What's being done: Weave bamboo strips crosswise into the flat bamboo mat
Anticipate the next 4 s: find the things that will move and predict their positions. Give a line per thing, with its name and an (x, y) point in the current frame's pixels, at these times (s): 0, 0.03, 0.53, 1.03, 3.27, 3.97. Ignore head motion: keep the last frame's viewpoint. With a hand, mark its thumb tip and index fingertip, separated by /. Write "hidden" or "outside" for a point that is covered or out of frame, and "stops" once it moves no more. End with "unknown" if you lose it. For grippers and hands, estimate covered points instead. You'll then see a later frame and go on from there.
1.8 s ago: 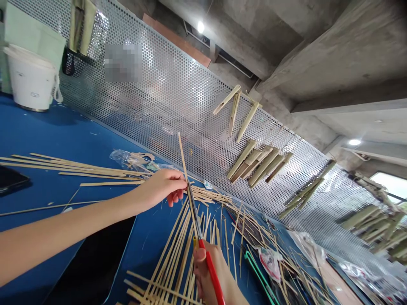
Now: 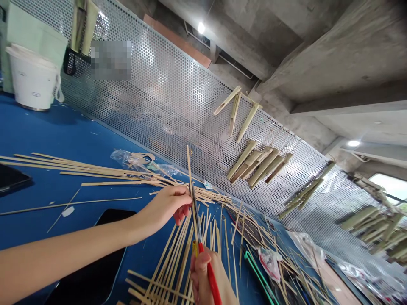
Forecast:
thin bamboo strip: (191, 188) (191, 188) (189, 188) (188, 192) (192, 195) (192, 201)
left hand: (194, 199)/(189, 208) (193, 197)/(189, 207) (190, 193)/(187, 202) (190, 195)/(184, 206) (193, 190)/(187, 200) (192, 202)/(184, 212)
right hand: (197, 254)/(188, 273) (196, 254)/(189, 274) (191, 257)/(194, 275) (190, 258)/(184, 280) (194, 243)/(191, 277) (189, 251)/(193, 276)

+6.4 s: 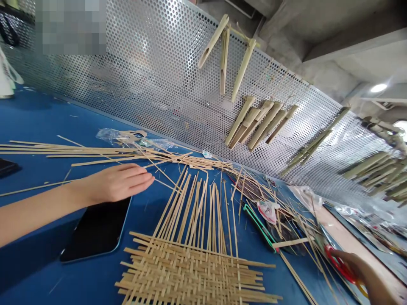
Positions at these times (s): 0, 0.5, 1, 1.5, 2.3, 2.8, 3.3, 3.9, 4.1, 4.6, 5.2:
thin bamboo strip: (149, 175) (154, 164) (158, 146) (176, 200) (250, 197) (254, 192) (250, 192) (225, 166) (206, 159) (176, 189) (171, 185)
thin bamboo strip: (38, 187) (38, 187) (38, 187) (38, 187) (38, 187) (38, 187) (76, 176) (146, 190) (167, 205) (168, 217) (168, 182)
left hand: (135, 181)/(153, 185) (154, 163)/(156, 160) (158, 142)/(166, 150) (191, 199)/(189, 207) (160, 162)/(152, 167) (174, 134)/(168, 136) (125, 168)/(125, 164) (159, 150)/(159, 148) (167, 165)/(166, 162) (179, 181)/(175, 177) (169, 172)/(166, 171)

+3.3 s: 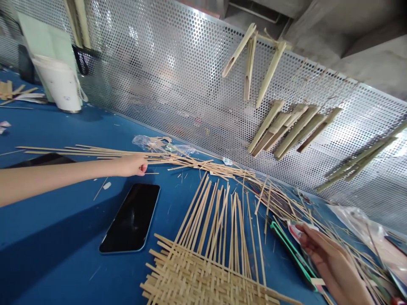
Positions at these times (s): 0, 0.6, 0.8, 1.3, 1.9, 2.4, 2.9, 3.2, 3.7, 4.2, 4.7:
thin bamboo strip: (280, 207) (251, 175) (231, 166) (200, 195) (195, 190) (200, 197) (198, 189) (199, 189) (205, 193) (219, 242) (220, 228)
thin bamboo strip: (118, 175) (182, 198) (202, 216) (199, 228) (196, 189) (206, 203) (202, 193) (198, 196) (203, 198) (218, 246) (215, 252)
left hand: (153, 170)/(153, 166) (186, 155)/(186, 153) (193, 170)/(192, 167) (203, 188)/(198, 182) (194, 178)/(190, 176) (194, 173)/(191, 171) (182, 161)/(181, 159) (187, 167)/(185, 164) (190, 178)/(186, 177) (186, 229)/(180, 232) (181, 222)/(176, 223)
right hand: (303, 226)/(300, 225) (286, 232)/(281, 221) (268, 228)/(259, 223) (216, 231)/(218, 244) (214, 234)/(212, 245) (220, 235)/(221, 253) (224, 227)/(220, 232) (219, 227)/(217, 231) (228, 224)/(230, 233) (261, 270)/(268, 277) (268, 258)/(267, 263)

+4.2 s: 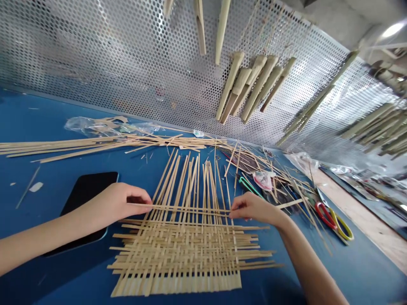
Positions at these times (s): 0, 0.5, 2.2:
thin bamboo strip: (189, 208) (189, 197) (147, 198)
left hand: (153, 207)/(148, 212) (146, 203)/(145, 205) (211, 203)/(205, 215)
right hand: (228, 218)/(234, 221) (232, 207)/(233, 211) (224, 208)/(223, 213)

